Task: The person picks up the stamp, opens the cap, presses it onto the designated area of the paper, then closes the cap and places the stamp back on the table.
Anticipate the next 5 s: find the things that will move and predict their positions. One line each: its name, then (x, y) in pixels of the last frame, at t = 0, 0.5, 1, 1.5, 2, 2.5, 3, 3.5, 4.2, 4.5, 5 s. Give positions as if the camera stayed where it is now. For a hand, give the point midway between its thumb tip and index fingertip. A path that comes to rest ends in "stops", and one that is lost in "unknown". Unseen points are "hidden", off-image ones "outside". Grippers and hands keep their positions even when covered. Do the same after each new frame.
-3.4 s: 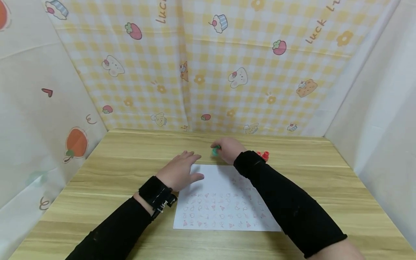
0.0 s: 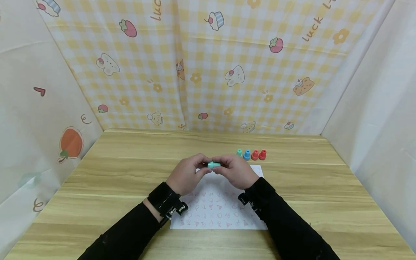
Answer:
mint green stamp: (213, 165) (213, 165) (213, 166) (213, 166) (214, 165) (225, 162) (230, 169) (233, 178) (232, 184) stops
right hand: (208, 166) (208, 166) (208, 166) (208, 166) (210, 166) (220, 163) (226, 170) (230, 180) (229, 186) stops

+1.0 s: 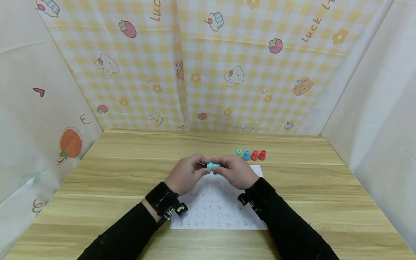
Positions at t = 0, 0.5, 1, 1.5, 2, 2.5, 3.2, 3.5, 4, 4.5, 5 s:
mint green stamp: (213, 166) (213, 166) (214, 165) (224, 163) (230, 169) (232, 179) (232, 184) stops
right hand: (208, 166) (208, 166) (209, 166) (219, 163) (226, 170) (229, 181) (229, 186) stops

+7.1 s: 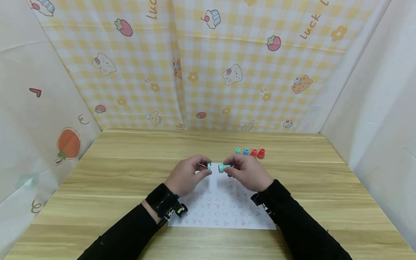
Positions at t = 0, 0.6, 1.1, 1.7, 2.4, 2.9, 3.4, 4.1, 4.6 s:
mint green stamp: (224, 168) (219, 170) (218, 170) (217, 173) (215, 172) (218, 166) (226, 150) (226, 153) (227, 154)
mint green stamp cap: (209, 166) (213, 170) (213, 170) (212, 173) (211, 172) (214, 167) (224, 153) (226, 157) (227, 157)
left hand: (209, 168) (214, 172) (214, 174) (214, 175) (213, 175) (210, 171) (200, 169) (195, 171) unknown
right hand: (222, 170) (216, 172) (216, 173) (215, 175) (212, 174) (218, 167) (224, 149) stops

